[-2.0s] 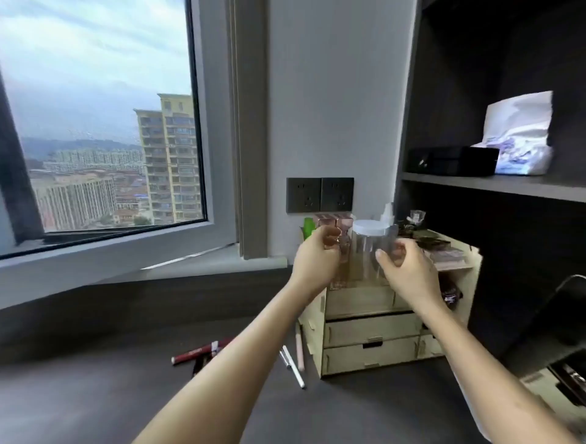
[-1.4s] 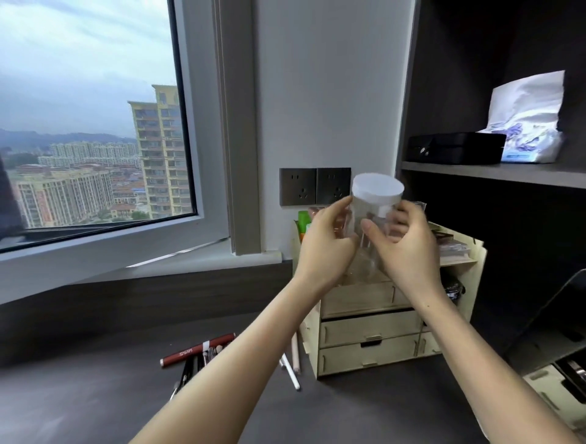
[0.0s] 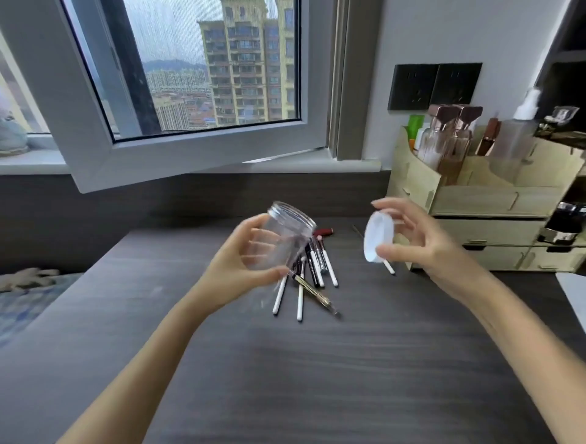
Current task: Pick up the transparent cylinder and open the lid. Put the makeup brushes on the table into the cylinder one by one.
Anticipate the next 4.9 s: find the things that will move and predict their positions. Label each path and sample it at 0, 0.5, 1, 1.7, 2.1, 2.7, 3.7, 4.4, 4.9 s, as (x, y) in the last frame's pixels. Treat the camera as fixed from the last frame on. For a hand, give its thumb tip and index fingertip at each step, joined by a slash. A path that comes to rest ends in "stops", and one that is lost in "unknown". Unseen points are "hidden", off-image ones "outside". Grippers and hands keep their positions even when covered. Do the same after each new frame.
transparent cylinder jar: (275, 249) (240, 255) (245, 246) (259, 256) (246, 243) (251, 246) (234, 236) (252, 243) (259, 249)
white round lid: (378, 237) (366, 295) (332, 283) stops
gold makeup brush: (316, 294) (316, 294) (306, 257) (265, 266) (240, 261) (244, 264) (232, 256) (243, 260) hidden
white-handled makeup brush: (300, 293) (300, 293) (300, 293) (300, 293) (300, 293) (305, 279) (237, 251) (247, 260) hidden
thick black makeup pen: (296, 259) (296, 259) (296, 259) (296, 259) (296, 259) (296, 259) (294, 262) (317, 209) (277, 259)
left hand: (289, 273)/(276, 216) (256, 257)/(228, 222) (261, 270)/(237, 228) (266, 279)/(253, 232) (251, 267)/(228, 226) (254, 270)/(232, 228) (242, 259)/(212, 222) (255, 263)/(233, 223) (262, 264)/(243, 228)
right hand: (374, 252)/(367, 210) (365, 295)/(365, 284) (319, 270)/(322, 277) (275, 257)/(285, 255) (311, 249)/(313, 262) (309, 266)/(312, 277) (290, 247)/(297, 250) (299, 213)/(300, 207) (273, 258)/(271, 246)

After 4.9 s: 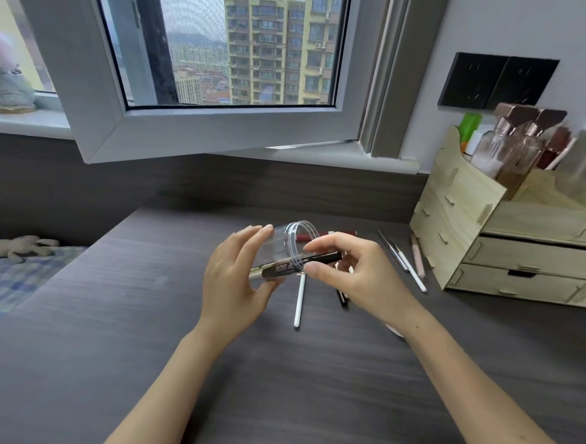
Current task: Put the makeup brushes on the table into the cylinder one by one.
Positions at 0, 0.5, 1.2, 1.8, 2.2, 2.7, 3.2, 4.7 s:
transparent cylinder jar: (284, 251) (260, 237) (256, 236) (272, 252) (263, 241) (268, 247) (278, 252) (265, 259)
thick black makeup pen: (301, 264) (253, 258) (252, 256) hidden hidden hidden hidden hidden
red cosmetic tube: (325, 235) (322, 236) (339, 207) (270, 268) (258, 259) (264, 263) (278, 271) (263, 257)
thin black makeup pencil: (341, 294) (341, 294) (341, 294) (335, 281) (333, 276) (339, 238) (286, 258) (249, 263)
slim silver makeup tool: (392, 250) (392, 250) (392, 250) (392, 250) (392, 250) (392, 250) (392, 250) (328, 197)
left hand: (285, 269)/(267, 224) (261, 264)/(237, 217) (259, 264)/(235, 218) (274, 277)/(261, 228) (266, 269)/(243, 221) (269, 275)/(251, 226) (282, 281)/(266, 229) (285, 276)/(259, 230)
right hand: (302, 266)/(301, 251) (351, 229)/(342, 218) (368, 224)/(364, 216) (311, 261)/(280, 249) (323, 258)/(338, 260) (346, 222)/(348, 242) (289, 250)/(284, 257) (330, 190)/(325, 193)

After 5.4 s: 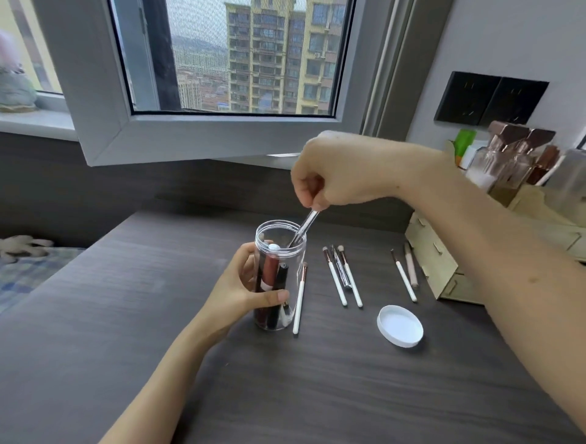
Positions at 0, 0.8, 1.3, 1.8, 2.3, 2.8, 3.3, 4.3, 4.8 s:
slim silver makeup tool: (304, 228) (296, 283) (297, 281) (296, 280) hidden hidden hidden hidden hidden
silver metal tweezers: (340, 268) (340, 268) (340, 266) (324, 218) hidden hidden hidden hidden hidden
pale pink makeup pen: (410, 265) (410, 265) (410, 265) (410, 265) (403, 234) (396, 205) (390, 176) (280, 265) hidden
white fine-tipped makeup brush: (404, 276) (404, 276) (404, 276) (404, 276) (404, 276) (404, 276) (404, 276) (404, 276) (369, 242)
right hand: (311, 202)/(307, 207) (373, 260)/(380, 269) (338, 259)/(348, 266) (324, 202)/(319, 207) (292, 219)/(292, 225) (419, 265)/(412, 261) (361, 184)/(367, 179) (356, 242)/(355, 248) (362, 234)/(358, 236)

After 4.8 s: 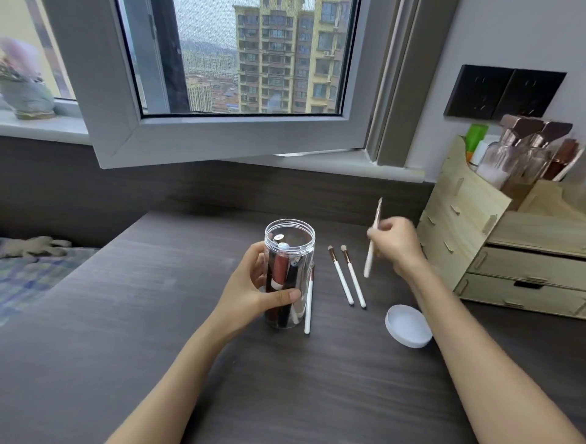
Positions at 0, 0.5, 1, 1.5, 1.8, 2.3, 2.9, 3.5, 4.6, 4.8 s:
white fine-tipped makeup brush: (373, 240) (301, 237) (288, 267) (288, 267) (287, 267) (287, 267) (287, 268) (287, 269) hidden hidden
white fluffy-tipped makeup brush: (354, 277) (354, 277) (354, 277) (369, 271) (353, 174) (284, 268) (289, 260) (293, 262) stops
white small-headed makeup brush: (342, 276) (342, 276) (342, 276) (342, 276) (342, 276) (342, 276) (349, 276) (315, 209) (292, 257) (292, 258)
white-handled makeup brush: (309, 300) (309, 300) (309, 300) (309, 300) (309, 300) (309, 300) (309, 300) (309, 300) (338, 251) (369, 180)
left hand: (300, 296)/(281, 250) (301, 295)/(282, 251) (301, 296)/(284, 250) (301, 297)/(285, 250) (302, 297)/(284, 251) (301, 296)/(284, 250) (301, 296)/(284, 250) (300, 297)/(283, 251) (298, 287)/(266, 218) (300, 288)/(278, 225)
right hand: (370, 232)/(366, 235) (294, 219)/(305, 229) (349, 246)/(354, 259) (359, 238)/(366, 256) (379, 152)/(391, 148) (289, 231)/(279, 230) (338, 257)/(348, 269) (315, 187)/(313, 189) (343, 215)/(344, 240) (397, 150)/(408, 144)

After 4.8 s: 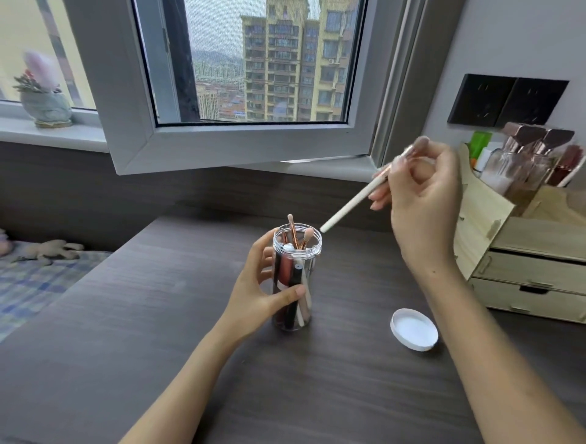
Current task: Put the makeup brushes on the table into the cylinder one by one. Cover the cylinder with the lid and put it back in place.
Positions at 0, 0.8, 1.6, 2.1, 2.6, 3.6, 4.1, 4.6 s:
transparent cylinder jar: (295, 278) (294, 278) (294, 278) (293, 280) (292, 283) (295, 283) (411, 229) outside
white round lid: (414, 330) (414, 330) (365, 279) (297, 230) (289, 241) (293, 240) (431, 161) outside
red cosmetic tube: (284, 273) (285, 271) (281, 271) (281, 270) (279, 272) (283, 270) (389, 214) hidden
white-handled makeup brush: (374, 186) (304, 270) hidden hidden hidden hidden hidden hidden
left hand: (307, 290)/(285, 229) (306, 288)/(283, 230) (307, 291)/(283, 233) (306, 288)/(281, 231) (306, 289)/(276, 226) (310, 292)/(286, 240) (421, 233)/(393, 173) (518, 157)/outside
right hand: (401, 158)/(411, 152) (298, 224)/(287, 222) (349, 279)/(346, 253) (300, 243)/(311, 229) (278, 252)/(283, 213) (285, 249)/(294, 208) (392, 251)/(419, 189) (564, 189)/outside

